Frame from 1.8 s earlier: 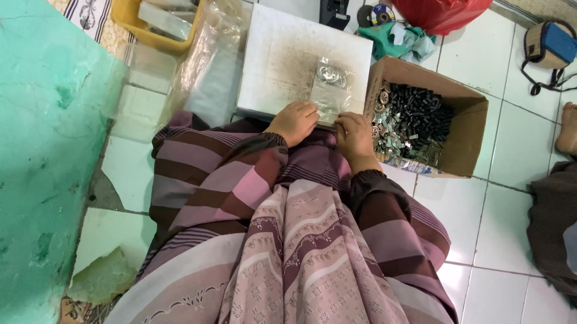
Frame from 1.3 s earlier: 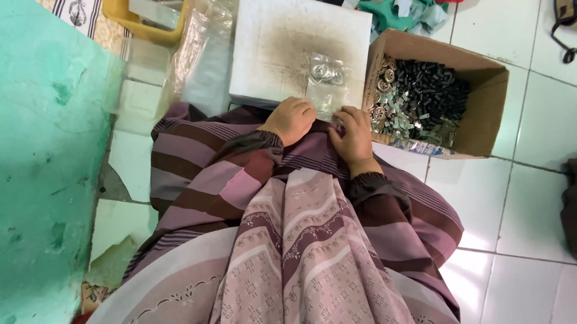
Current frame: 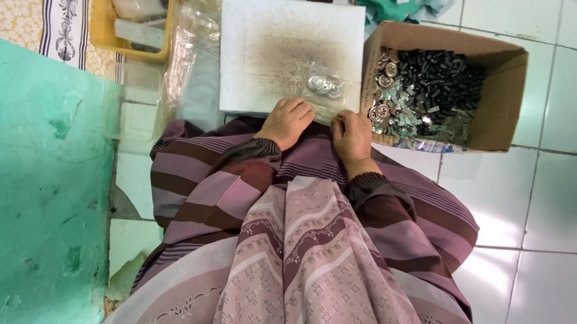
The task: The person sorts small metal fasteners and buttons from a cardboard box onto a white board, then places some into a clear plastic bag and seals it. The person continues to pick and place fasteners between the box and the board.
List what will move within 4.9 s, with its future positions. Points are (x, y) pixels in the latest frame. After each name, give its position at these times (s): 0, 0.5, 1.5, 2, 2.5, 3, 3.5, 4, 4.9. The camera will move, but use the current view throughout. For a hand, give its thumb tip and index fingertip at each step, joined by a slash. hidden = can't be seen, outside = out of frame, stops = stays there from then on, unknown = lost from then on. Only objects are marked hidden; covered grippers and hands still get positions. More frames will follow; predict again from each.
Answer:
clear plastic bag of metal buttons: (325, 92) (320, 101) (321, 97) (320, 96) (311, 87) (313, 87) (309, 87) (307, 80) (304, 76)
left hand: (315, 110)/(308, 112) (311, 120)/(306, 125) (320, 129)/(327, 104) (318, 128)/(327, 102) (309, 112)/(318, 90) (311, 111)/(317, 92) (312, 108)/(312, 96) (306, 95)/(313, 89) (303, 90)/(305, 87)
right hand: (335, 120)/(340, 114) (329, 126)/(330, 125) (341, 104)/(343, 98) (336, 105)/(340, 93) (314, 116)/(328, 86) (327, 107)/(331, 87) (340, 3)/outside outside (331, 2)/outside

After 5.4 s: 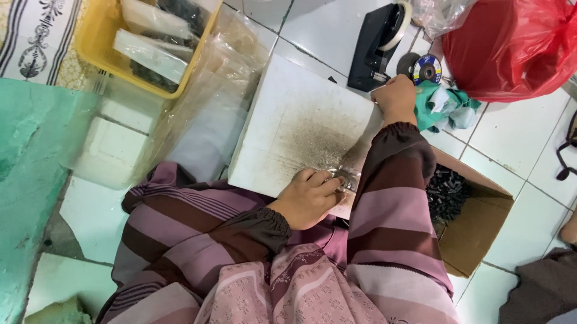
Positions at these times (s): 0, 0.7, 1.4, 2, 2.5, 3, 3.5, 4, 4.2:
clear plastic bag of metal buttons: (341, 181) (350, 187) (350, 179) (348, 181) (352, 181) (356, 178) (357, 180) stops
strip of clear tape: (380, 79) (396, 189) (351, 190) (348, 187) (352, 187) (357, 187) (358, 190) (358, 194) hidden
left hand: (338, 202)/(337, 197) (348, 201)/(349, 193) (343, 191)/(341, 185) (343, 193)/(334, 186) (344, 191)/(335, 186) (354, 190)/(345, 186) (353, 188)/(342, 187) (337, 180)/(347, 186) (338, 182)/(342, 189)
right hand: (382, 96)/(388, 91) (402, 192)/(413, 198) (356, 197)/(366, 200) (356, 190)/(366, 194) (355, 187)/(367, 192) (358, 183)/(368, 191) (356, 187)/(373, 192) (348, 200)/(366, 189) (334, 207)/(357, 179)

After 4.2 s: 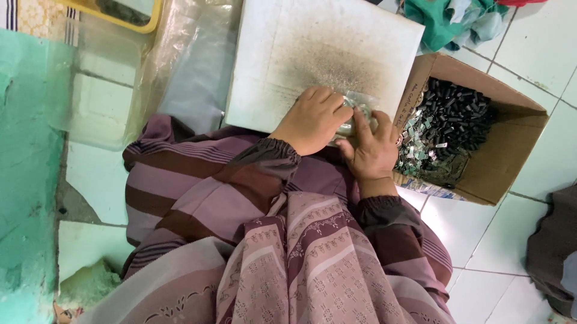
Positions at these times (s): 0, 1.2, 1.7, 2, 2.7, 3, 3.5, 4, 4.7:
clear plastic bag of metal buttons: (355, 112) (347, 114) (287, 91) outside outside outside outside stops
left hand: (336, 110)/(341, 118) (338, 127)/(330, 119) (273, 72)/(275, 78) outside outside outside (301, 120)/(295, 86) (313, 190)/(308, 176) (304, 224)/(304, 205)
right hand: (336, 142)/(358, 108) (360, 129)/(357, 123) (298, 96)/(305, 87) outside outside outside (267, 138)/(278, 120) (324, 171)/(345, 153) (312, 247)/(340, 225)

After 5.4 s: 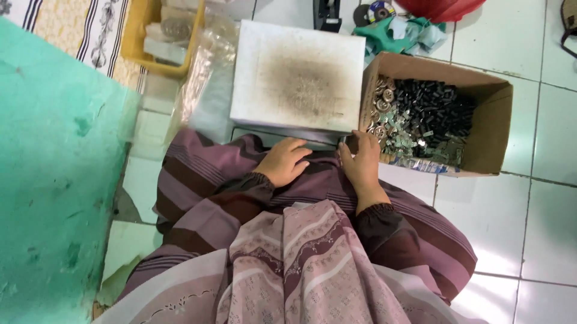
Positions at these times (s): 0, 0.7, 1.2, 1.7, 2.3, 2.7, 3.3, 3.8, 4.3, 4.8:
left hand: (308, 162)/(309, 151) (256, 112)/(239, 90) (260, 116)/(249, 98) (257, 117)/(247, 98) (317, 171)/(314, 167) (276, 156)/(270, 157) (300, 167)/(292, 168) (304, 164)/(298, 163) (412, 171)/(421, 155) (411, 174)/(417, 157)
right hand: (343, 145)/(355, 131) (342, 138)/(352, 126) (345, 139)/(355, 133) (362, 126)/(369, 119) (317, 170)/(316, 154) (327, 164)/(330, 151) (392, 158)/(396, 148) (390, 161)/(386, 167) (421, 142)/(426, 136) (444, 141)/(445, 137)

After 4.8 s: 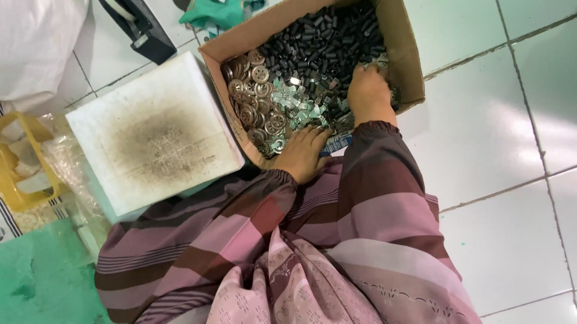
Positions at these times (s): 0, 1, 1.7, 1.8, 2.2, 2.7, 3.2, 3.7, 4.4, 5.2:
flat silver metal fastener: hidden (347, 105) (198, 178) (186, 165) (170, 142) (174, 138) stops
left hand: (330, 156)/(330, 130) (303, 172)/(305, 153) (187, 184)/(188, 179) (173, 174)/(172, 170) (174, 160)/(166, 149) (218, 182)/(210, 167) (327, 188)/(330, 169) (347, 151)/(348, 134) (337, 122)/(330, 113) (315, 135)/(317, 121)
right hand: (360, 83)/(363, 74) (346, 107)/(344, 98) (207, 176)/(204, 171) (195, 161)/(194, 156) (183, 133)/(183, 130) (218, 165)/(212, 154) (387, 112)/(385, 94) (364, 103)/(360, 103) (357, 98)/(355, 103) (352, 105)/(346, 98)

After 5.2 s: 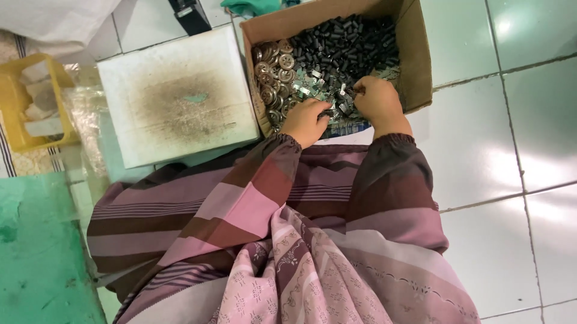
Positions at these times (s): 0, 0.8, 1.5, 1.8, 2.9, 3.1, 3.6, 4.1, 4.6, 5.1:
flat silver metal fastener: (354, 91) (212, 126) (197, 105) stops
flat silver metal fastener: hidden hidden hidden hidden hidden hidden hidden (369, 89) (375, 88) (353, 102)
left hand: (326, 114)/(329, 104) (207, 127)/(207, 125) (197, 117)/(198, 113) (228, 136)/(227, 128) (375, 135)/(374, 113) (370, 134)/(371, 114) (367, 140)/(366, 116) (362, 143)/(361, 122) (359, 130)/(359, 114) (323, 145)/(331, 125)
right hand: (362, 94)/(357, 88) (226, 120)/(220, 118) (211, 104)/(210, 100) (236, 125)/(231, 116) (383, 91)/(381, 82) (379, 91)/(375, 86) (378, 98)/(375, 93) (378, 96)/(373, 97) (380, 93)/(383, 89) (353, 107)/(355, 101)

